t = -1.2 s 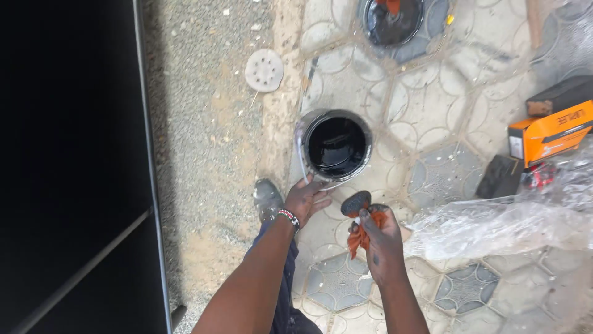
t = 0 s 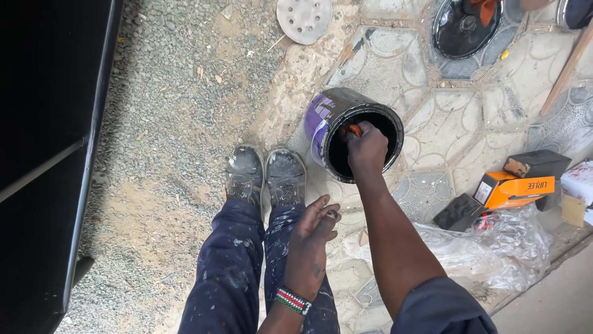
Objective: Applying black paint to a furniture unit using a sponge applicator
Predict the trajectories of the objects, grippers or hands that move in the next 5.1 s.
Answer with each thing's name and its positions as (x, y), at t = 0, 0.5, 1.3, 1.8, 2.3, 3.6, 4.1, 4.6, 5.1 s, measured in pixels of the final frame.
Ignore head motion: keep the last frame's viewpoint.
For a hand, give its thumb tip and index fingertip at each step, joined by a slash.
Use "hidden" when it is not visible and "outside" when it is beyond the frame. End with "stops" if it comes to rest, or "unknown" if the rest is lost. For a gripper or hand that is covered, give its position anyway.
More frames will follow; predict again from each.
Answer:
black sponge applicator wrapped in orange cloth: (352, 133) (358, 149) (356, 154) (353, 130) (356, 151) (354, 166) (356, 166) (374, 177) (347, 218)
right hand: (351, 135)/(354, 131) (367, 143)/(369, 136) (364, 150)/(362, 151) (352, 134)/(354, 132) (354, 155)/(352, 145) (358, 170)/(356, 158) (361, 164)/(359, 162) (377, 150)/(362, 160) (370, 207)/(317, 194)

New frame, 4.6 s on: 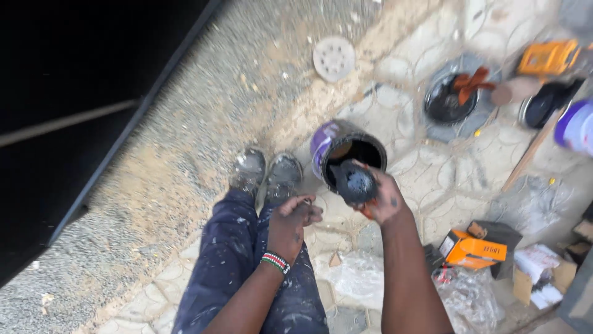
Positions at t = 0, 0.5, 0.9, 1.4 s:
black sponge applicator wrapped in orange cloth: (356, 185) (334, 163) outside outside
left hand: (308, 203)/(315, 199) (168, 304)/(193, 332) outside unknown
right hand: (362, 165)/(350, 170) (348, 155)/(321, 148) outside outside

